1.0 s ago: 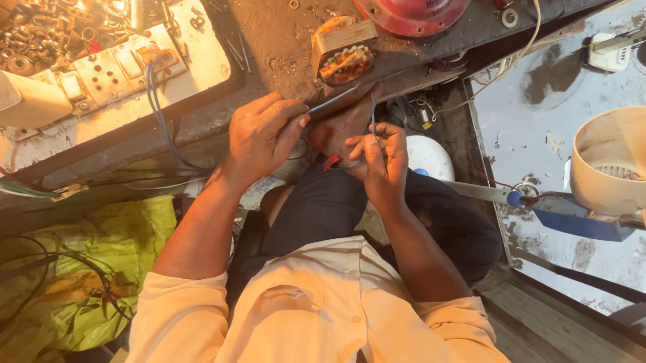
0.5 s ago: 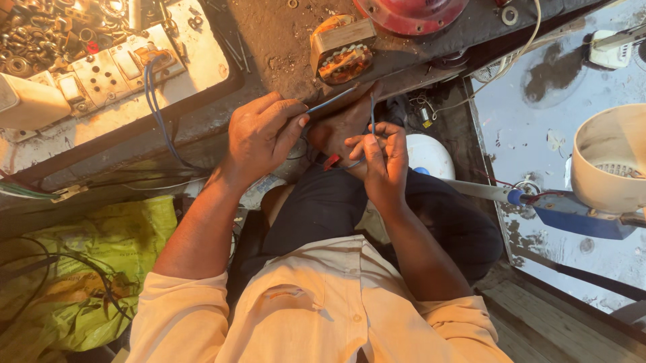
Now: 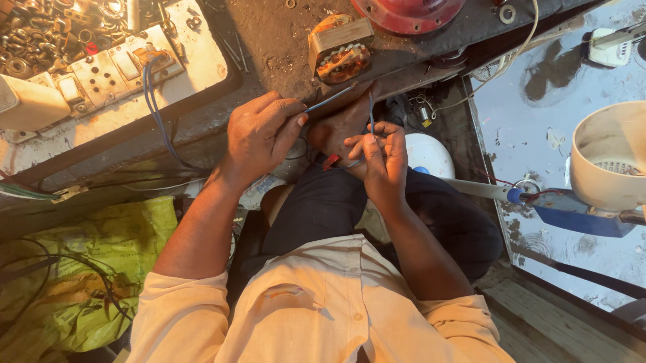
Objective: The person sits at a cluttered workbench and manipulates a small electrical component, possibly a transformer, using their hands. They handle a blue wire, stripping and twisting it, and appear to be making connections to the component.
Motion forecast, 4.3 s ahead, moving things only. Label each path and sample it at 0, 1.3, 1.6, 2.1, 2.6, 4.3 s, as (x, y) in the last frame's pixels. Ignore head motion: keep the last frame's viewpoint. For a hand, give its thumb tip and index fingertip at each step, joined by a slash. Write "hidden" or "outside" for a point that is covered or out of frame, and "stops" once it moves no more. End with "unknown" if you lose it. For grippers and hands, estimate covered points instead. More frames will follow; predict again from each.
blue wire test lead: (328, 100) (331, 105) (328, 113) (328, 103) (326, 103) (212, 126)
blue wire test lead: (371, 118) (371, 130) (372, 132) (374, 127) (381, 125) (226, 100)
left hand: (303, 116)/(300, 109) (307, 120)/(302, 112) (302, 126)/(300, 120) (304, 118)/(300, 111) (303, 119)/(299, 113) (231, 135)/(239, 137)
right hand: (368, 136)/(369, 128) (369, 151)/(369, 143) (369, 152)/(370, 144) (371, 151)/(372, 143) (375, 150)/(376, 141) unknown

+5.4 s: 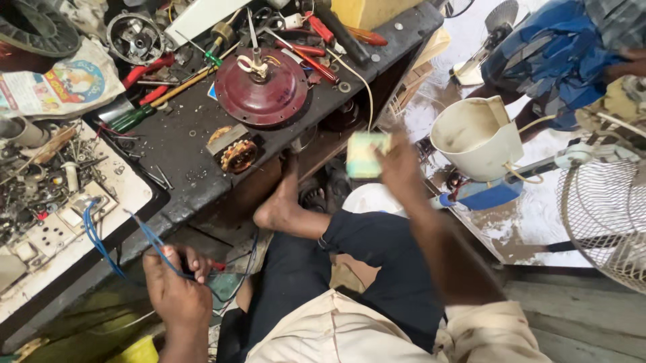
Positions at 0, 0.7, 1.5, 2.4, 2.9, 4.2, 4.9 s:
blue wire test lead: (156, 247) (144, 217) (142, 213) (134, 208) (128, 219) (124, 220) (117, 235)
blue wire test lead: (154, 237) (146, 212) (140, 205) (135, 201) (130, 216) (118, 208) (111, 224)
folded green banknotes: (367, 154) (420, 81) (443, 30) (492, 56) (431, 80) (483, 60) (498, 64)
left hand: (169, 249)/(173, 251) (157, 232)/(165, 238) (154, 230)/(165, 237) (146, 230)/(160, 237) (138, 227)/(158, 237) (136, 234)/(149, 240) (123, 250)/(143, 256)
right hand: (374, 143)/(385, 137) (427, 76)/(430, 61) (463, 42)/(465, 20) (479, 91)/(512, 54) (437, 120)/(463, 89) (495, 101)/(501, 59) (453, 126)/(484, 93)

